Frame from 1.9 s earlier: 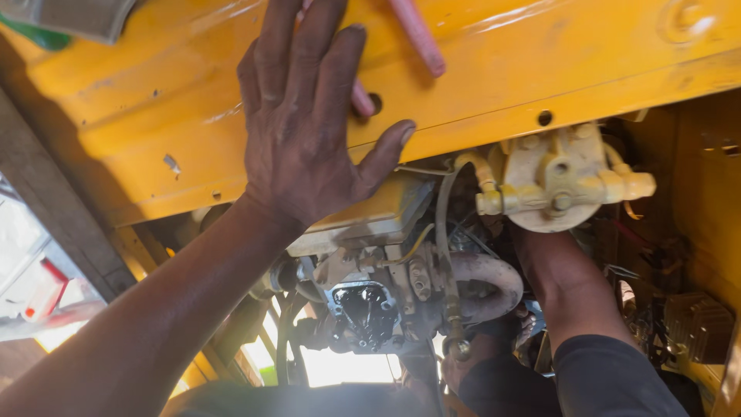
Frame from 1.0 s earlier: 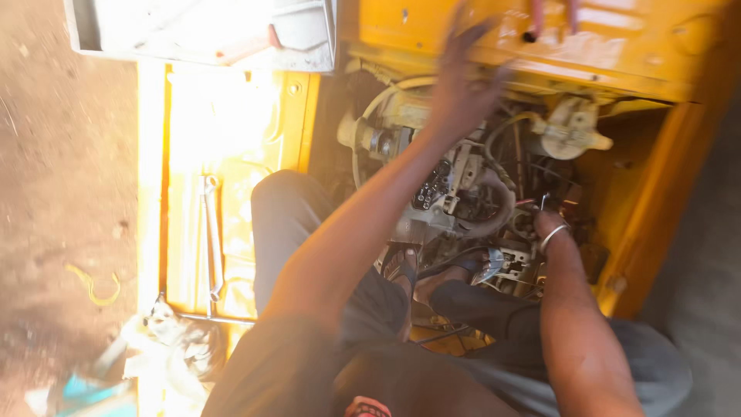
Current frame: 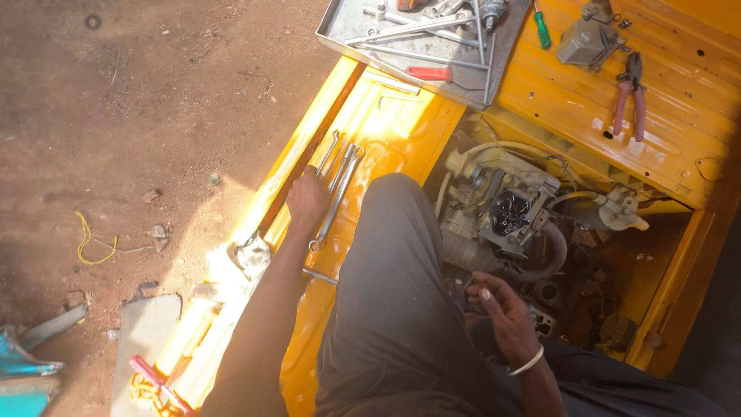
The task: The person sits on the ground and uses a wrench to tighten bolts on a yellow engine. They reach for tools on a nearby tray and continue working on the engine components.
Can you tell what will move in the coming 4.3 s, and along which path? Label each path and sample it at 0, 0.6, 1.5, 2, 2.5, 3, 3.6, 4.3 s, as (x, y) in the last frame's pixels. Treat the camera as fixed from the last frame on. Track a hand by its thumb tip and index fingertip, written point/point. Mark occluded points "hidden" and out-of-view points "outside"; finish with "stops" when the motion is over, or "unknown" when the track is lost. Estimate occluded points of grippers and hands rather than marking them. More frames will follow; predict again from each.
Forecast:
small offset ring spanner: (328, 154) (343, 154) stops
red-handled scraper: (443, 75) (443, 75) (443, 75) (435, 50) (435, 70) stops
long T-handle socket wrench: (408, 31) (408, 31) (396, 45) (402, 49) stops
orange and grey cordless impact driver: (457, 7) (457, 7) (457, 7) (457, 7) outside (439, 7) outside outside
left hand: (319, 176)/(314, 175) (482, 97)/(472, 84) (482, 83)/(473, 75) (485, 85)/(479, 76) (466, 80)/(461, 72) (452, 75)/(445, 70) (462, 76)/(453, 67) (478, 100)/(472, 91)
right hand: (486, 290)/(477, 275) (510, 257)/(503, 247) (445, 108)/(444, 41) (446, 81)/(445, 37) (466, 21)/outside (500, 20)/(510, 2) (591, 84)/(598, 93) (541, 291)/(535, 289)

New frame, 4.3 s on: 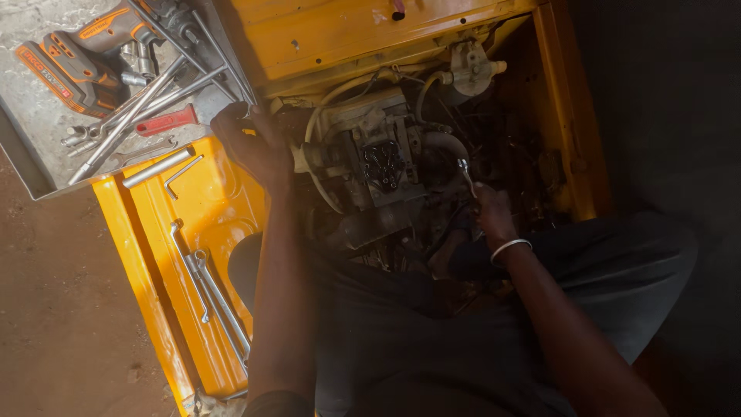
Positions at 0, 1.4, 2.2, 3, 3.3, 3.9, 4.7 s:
small offset ring spanner: (189, 271) (189, 271) (185, 262) (396, 262) (454, 223) (448, 214) (294, 227)
small open-ended spanner: (468, 177) (438, 149) (423, 155) (417, 159) (416, 161) (416, 164) (426, 154)
left hand: (249, 107)/(235, 104) (218, 321)/(212, 317) (194, 267)/(187, 270) (370, 285)/(372, 279) (435, 231)/(441, 232) (432, 213)/(439, 212) (298, 266)/(282, 256)
right hand: (472, 188)/(468, 185) (441, 152)/(430, 143) (427, 164)/(417, 148) (423, 171)/(416, 156) (418, 171)/(411, 155) (416, 173)/(411, 156) (429, 166)/(421, 152)

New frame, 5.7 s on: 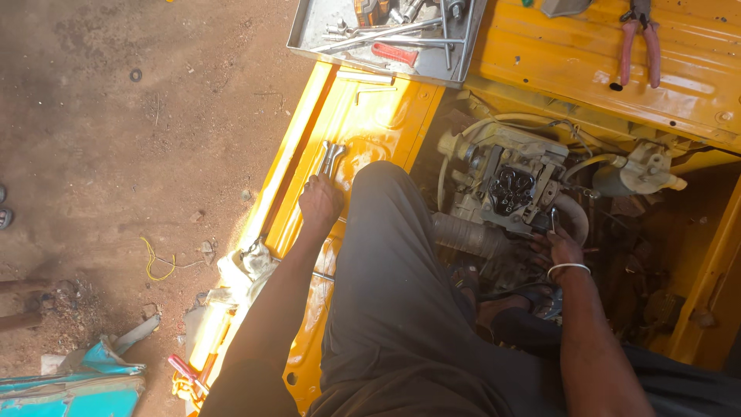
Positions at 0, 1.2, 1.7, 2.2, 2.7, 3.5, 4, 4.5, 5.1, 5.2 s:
large ring spanner: (331, 169) (343, 142) stops
small open-ended spanner: (552, 221) (566, 236) (566, 241) (553, 234) (535, 226) (531, 220) (540, 228) (533, 235) (547, 252) (564, 249)
tarnished combination spanner: hidden hidden hidden hidden (502, 279) (527, 275) (540, 304) (504, 239) (452, 148) (443, 131)
left hand: (332, 185)/(324, 182) (375, 75)/(362, 69) unknown
right hand: (549, 231)/(549, 219) (564, 247)/(561, 235) (565, 249)/(553, 255) (552, 241)/(539, 237) (533, 234)/(524, 229) (526, 223)/(516, 219) (535, 234)/(534, 245) (529, 244)/(534, 237) (551, 242)/(547, 238) (557, 238)/(552, 244)

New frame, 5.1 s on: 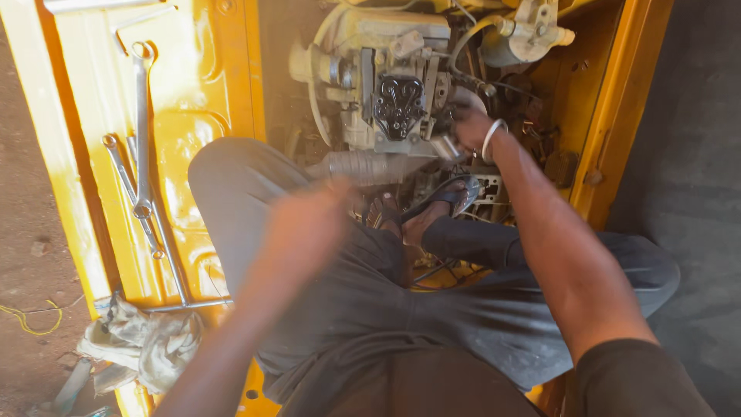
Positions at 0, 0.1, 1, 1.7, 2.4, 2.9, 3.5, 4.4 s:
small open-ended spanner: (452, 141) (466, 134) (470, 143) (471, 141) (471, 139) (466, 138) (459, 138) (466, 136)
tarnished combination spanner: (308, 77) (284, 57) (194, 47) (193, 44) (176, 48) (182, 46) (189, 33) (192, 27)
left hand: (336, 213)/(344, 202) (237, 145)/(237, 128) (188, 78)/(186, 70) (188, 79)/(182, 77) (178, 74)/(165, 64) (176, 74)/(167, 70) (179, 74)/(171, 67) (178, 70)/(175, 70)
right hand: (453, 131)/(448, 126) (457, 125)/(454, 132) (465, 121)/(461, 127) (461, 135)/(454, 117) (471, 127)/(466, 126) (462, 128)/(473, 116) (466, 105)/(464, 101) (462, 100)/(460, 94)

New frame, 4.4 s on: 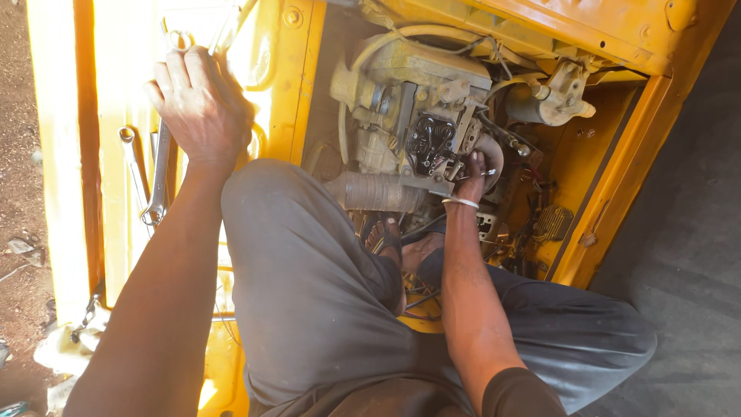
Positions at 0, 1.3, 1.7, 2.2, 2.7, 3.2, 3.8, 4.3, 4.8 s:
small open-ended spanner: (475, 176) (471, 189) (473, 178) (475, 166) (481, 165) (475, 164) (475, 163) (481, 160) (481, 166)
tarnished combination spanner: (237, 23) (219, 36) (221, 41) (217, 45) (220, 42) hidden hidden hidden hidden
left hand: (213, 65)/(208, 64) (213, 70)/(209, 65) (218, 73)/(212, 65) (214, 75)/(210, 64) (212, 78)/(212, 63) (211, 75)/(208, 55) (216, 80)/(213, 55) (214, 85)/(217, 63) (220, 84)/(220, 73)
right hand: (478, 143)/(475, 134) (467, 162)/(464, 158) (477, 161)/(475, 152) (472, 165)/(467, 162) (468, 174)/(481, 158) (468, 163)/(474, 144) (471, 163)/(484, 142) (471, 160)/(467, 146) (476, 163)/(475, 157)

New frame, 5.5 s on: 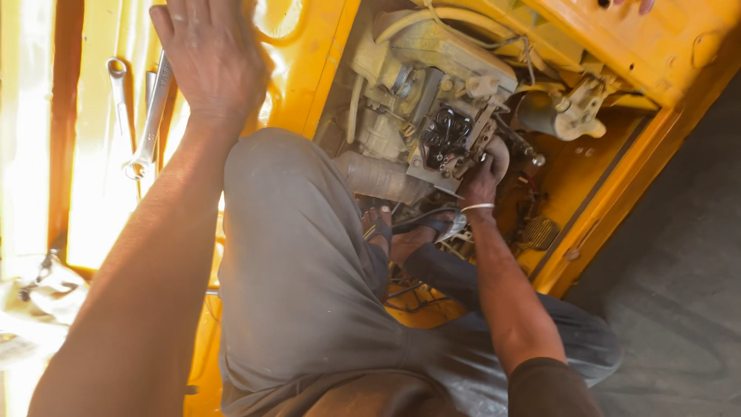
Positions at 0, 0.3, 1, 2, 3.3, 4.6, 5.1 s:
small open-ended spanner: (478, 163) (486, 181) (490, 178) (478, 176) (473, 174) hidden (482, 185)
left hand: (219, 30)/(230, 9) (222, 21)/(233, 6) (223, 30)/(234, 12) (219, 18)/outside (223, 12)/outside unknown
right hand: (465, 163)/(478, 149) (473, 156)/(471, 162) (479, 158)/(474, 160) (487, 145)/(477, 137) (486, 146)/(469, 139) (479, 162)/(481, 150) (476, 161)/(469, 156)

